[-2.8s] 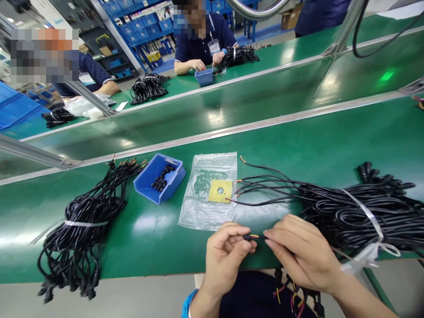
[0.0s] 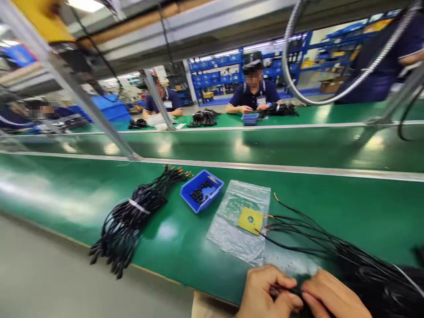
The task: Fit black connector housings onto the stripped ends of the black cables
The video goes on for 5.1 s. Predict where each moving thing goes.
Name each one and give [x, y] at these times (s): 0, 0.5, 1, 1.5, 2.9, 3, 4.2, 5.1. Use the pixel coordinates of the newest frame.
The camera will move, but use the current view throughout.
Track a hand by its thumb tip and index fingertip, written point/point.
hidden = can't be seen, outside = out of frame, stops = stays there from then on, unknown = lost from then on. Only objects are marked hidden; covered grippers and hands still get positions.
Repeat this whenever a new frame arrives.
small black connector housing: hidden hidden hidden hidden hidden hidden [212, 183] [258, 219]
left hand: [301, 303]/[292, 291] [298, 292]/[297, 291] [303, 296]/[306, 298] [305, 297]/[305, 297] outside outside [216, 185]/[217, 181] [254, 222]/[265, 219]

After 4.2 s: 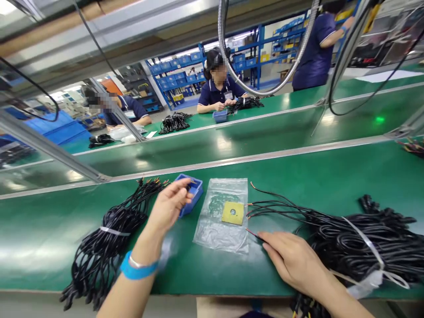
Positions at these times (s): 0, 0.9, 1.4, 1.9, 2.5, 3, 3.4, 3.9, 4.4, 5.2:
small black connector housing: [187, 187] [238, 210] [242, 228] [249, 242] [257, 246] [262, 251] [267, 255] [265, 253] stops
left hand: [191, 189]/[193, 185] [235, 215]/[244, 208] [244, 230]/[243, 221] [251, 246]/[246, 237] [257, 250]/[256, 242] [266, 257]/[263, 249] [271, 259]/[271, 254] [270, 258]/[266, 255] [271, 257]/[269, 255] [272, 259]/[261, 240]
right hand: [270, 245]/[259, 237] [267, 245]/[259, 243] [281, 243]/[276, 241] [277, 241]/[275, 248] [273, 246]/[269, 247] [275, 247]/[273, 254] [275, 249]/[276, 262] [274, 249]/[273, 258] [275, 249]/[272, 257] [273, 248]/[270, 253]

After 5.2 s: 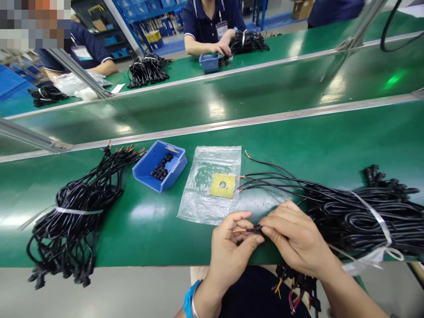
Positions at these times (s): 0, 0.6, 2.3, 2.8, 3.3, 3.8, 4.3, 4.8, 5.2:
tied bundle of black cables: [366, 221] [366, 221] [366, 221] [390, 255] hidden [423, 163] [360, 195] [356, 212] [376, 221]
left hand: [262, 236]/[252, 216] [263, 238]/[259, 233] [261, 235]/[257, 217] [321, 191]/[312, 196] unknown

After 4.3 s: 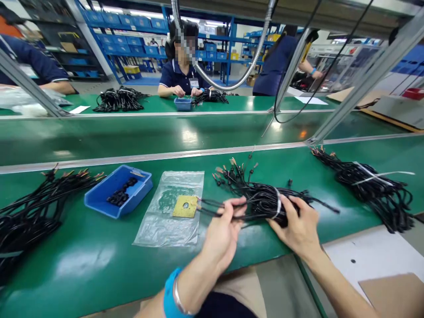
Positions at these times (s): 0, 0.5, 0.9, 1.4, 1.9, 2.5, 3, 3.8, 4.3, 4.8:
tied bundle of black cables: [272, 202] [273, 215] [273, 216] [268, 214] stops
small black connector housing: hidden hidden hidden hidden hidden [115, 186] [118, 195] [160, 224] [187, 242] [194, 245]
left hand: [231, 194]/[240, 199] [224, 229]/[227, 230] [200, 251]/[204, 232] [171, 262]/[162, 245] [116, 193]/[124, 189] [120, 187]/[112, 187] [127, 195]/[120, 191] [190, 206]/[201, 193] [188, 243]/[190, 236] [195, 245]/[195, 239]
right hand: [278, 209]/[286, 191] [271, 220]/[274, 197] [223, 260]/[216, 248] [222, 258]/[214, 254] [215, 262]/[208, 264] [216, 261]/[208, 262] [215, 261]/[208, 260] [216, 256]/[210, 257] [220, 254]/[214, 253] [219, 254]/[213, 252]

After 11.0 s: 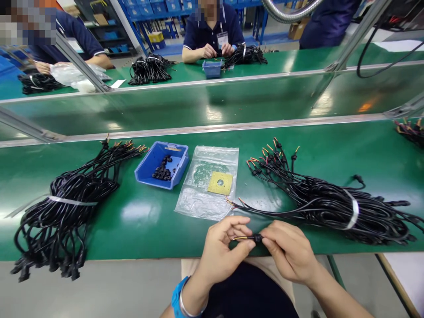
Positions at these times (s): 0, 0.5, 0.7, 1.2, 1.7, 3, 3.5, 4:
small black connector housing: hidden hidden hidden hidden hidden hidden [216, 195] [226, 231]
left hand: [254, 244]/[251, 223] [249, 243]/[253, 230] [255, 260]/[262, 258] [164, 175]/[170, 170] [167, 165]/[172, 164] [226, 188]/[231, 190] [220, 199]/[224, 188] [228, 238]/[224, 225]
right hand: [267, 240]/[262, 242] [268, 241]/[261, 246] [271, 248]/[262, 242] [263, 224]/[253, 219] [266, 222]/[258, 219] unknown

